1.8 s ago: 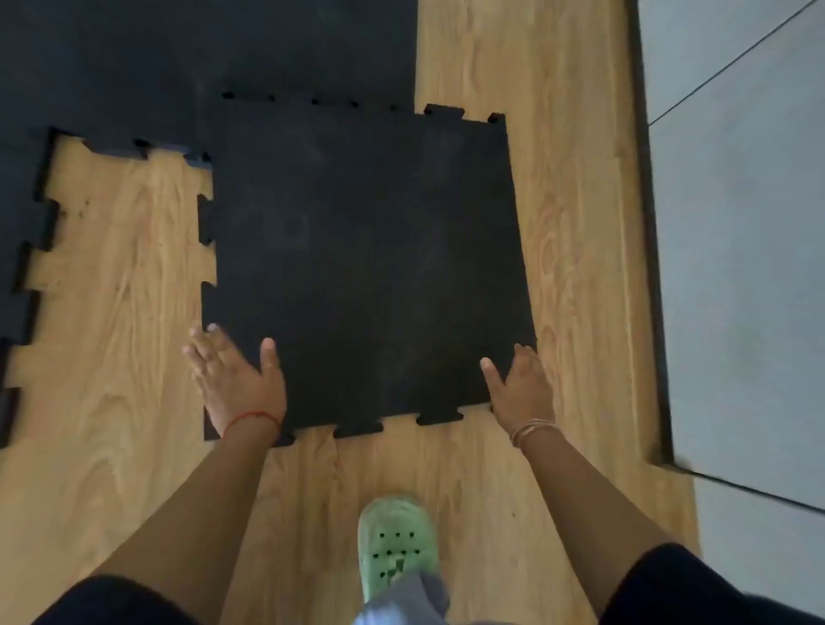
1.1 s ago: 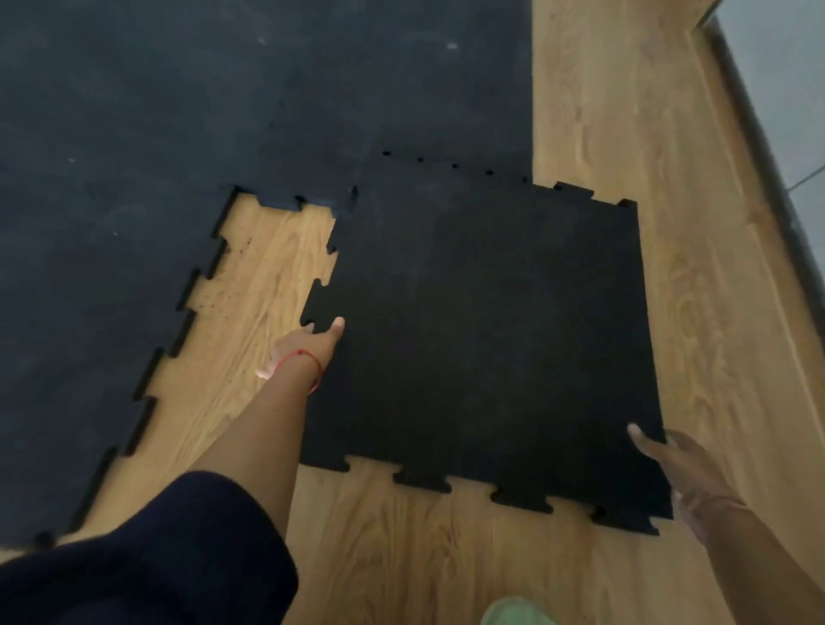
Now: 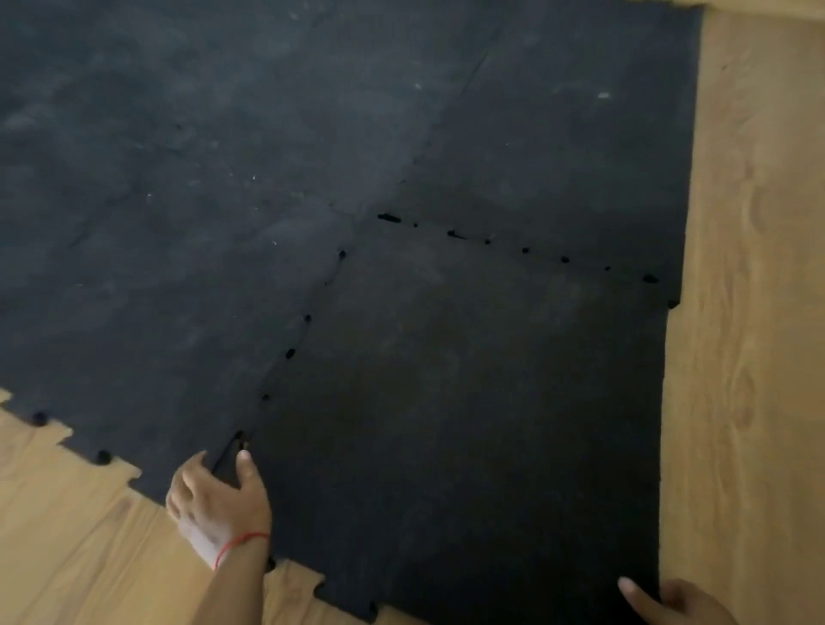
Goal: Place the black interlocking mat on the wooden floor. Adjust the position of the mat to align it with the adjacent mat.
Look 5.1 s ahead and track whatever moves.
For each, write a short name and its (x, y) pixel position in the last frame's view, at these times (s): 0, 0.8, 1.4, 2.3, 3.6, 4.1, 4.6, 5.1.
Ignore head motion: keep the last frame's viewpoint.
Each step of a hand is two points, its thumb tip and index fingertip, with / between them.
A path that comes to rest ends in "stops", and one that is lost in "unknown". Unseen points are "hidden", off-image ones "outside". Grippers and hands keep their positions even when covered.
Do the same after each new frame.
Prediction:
black interlocking mat tile: (474, 416) (448, 411) (441, 389) (459, 407) (458, 380) (466, 377) (453, 377) (458, 393)
left hand: (242, 454)/(205, 460) (182, 475)/(197, 491) (210, 478)/(194, 483) (354, 325)/(295, 316) (327, 286)/(308, 289) (338, 299)/(324, 292) (336, 308)/(314, 295) (309, 369)/(262, 359)
right hand: (622, 534)/(671, 541) (261, 374)/(261, 333) (292, 364)/(283, 331) (575, 394)/(671, 406) (579, 406)/(658, 402) (590, 407)/(673, 400) (599, 416)/(674, 404) (432, 393)/(457, 371)

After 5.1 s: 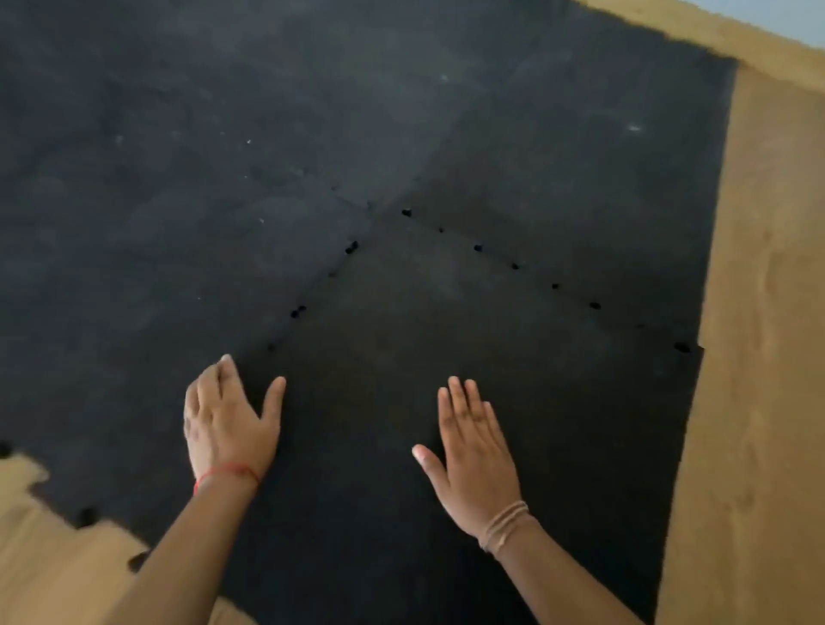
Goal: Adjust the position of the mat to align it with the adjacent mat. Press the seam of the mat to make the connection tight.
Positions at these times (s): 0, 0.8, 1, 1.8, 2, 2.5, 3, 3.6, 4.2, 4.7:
black interlocking mat tile: (451, 436) (421, 410) (420, 410) (411, 402) (421, 405) (402, 406) stops
left hand: (279, 380)/(224, 359) (182, 497)/(115, 495) (177, 501)/(112, 502) (206, 511)/(166, 462) (207, 509)/(154, 468) (213, 509)/(169, 484) (213, 501)/(166, 473) (218, 492)/(171, 462) (270, 433)/(241, 399) (290, 396)/(264, 374)
right hand: (419, 429)/(447, 403) (258, 399)/(297, 327) (239, 401)/(271, 332) (266, 504)/(225, 378) (260, 506)/(222, 381) (241, 504)/(225, 383) (228, 464)/(248, 388) (226, 447)/(253, 375) (266, 415)/(279, 337) (296, 397)/(295, 309)

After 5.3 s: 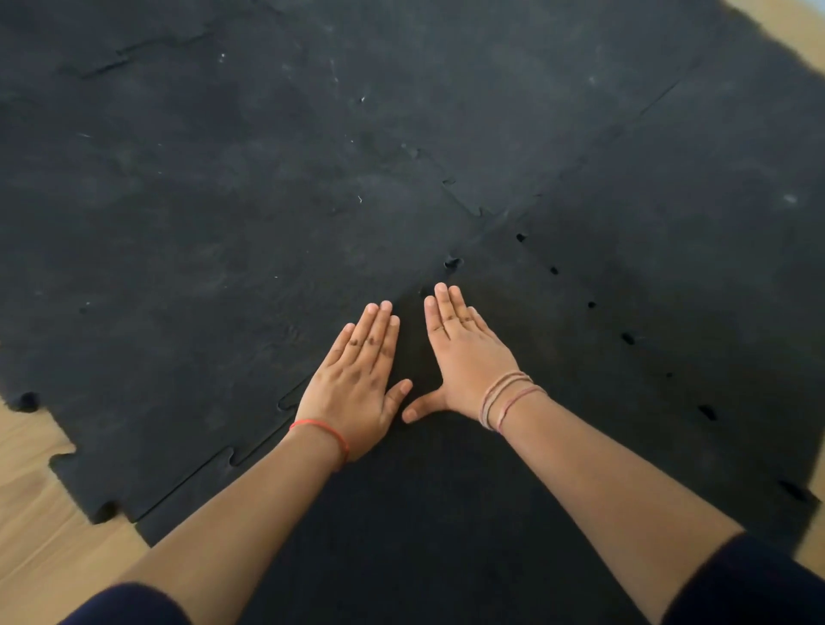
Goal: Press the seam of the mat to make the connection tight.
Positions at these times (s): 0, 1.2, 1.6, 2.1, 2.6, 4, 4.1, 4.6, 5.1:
left hand: (406, 375)/(385, 318) (425, 361)/(407, 302) (428, 371)/(422, 302) (432, 363)/(414, 308) (429, 358)/(407, 317) (508, 283)/(509, 241) (513, 275)/(514, 233) (508, 291)/(503, 246) (505, 329)/(495, 276)
right hand: (397, 410)/(427, 288) (432, 356)/(466, 253) (505, 318)/(562, 263) (474, 351)/(496, 256) (474, 357)/(459, 251) (508, 310)/(569, 285) (509, 313)/(564, 287) (535, 329)/(572, 296) (587, 385)/(636, 351)

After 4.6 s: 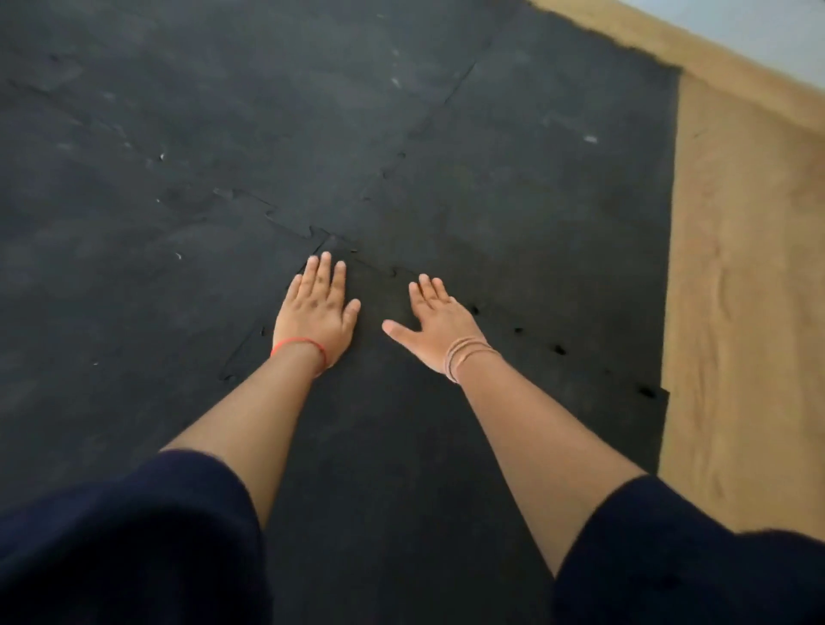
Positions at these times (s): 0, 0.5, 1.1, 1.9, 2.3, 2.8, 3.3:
left hand: (354, 296)/(338, 256) (352, 334)/(336, 287) (465, 336)/(444, 289) (551, 382)/(541, 332) (567, 393)/(566, 343) (592, 403)/(588, 353) (522, 366)/(510, 317)
right hand: (387, 324)/(420, 281) (440, 359)/(489, 311) (493, 380)/(551, 340) (560, 402)/(609, 370) (580, 437)/(650, 385) (581, 439)/(649, 388) (537, 458)/(584, 364)

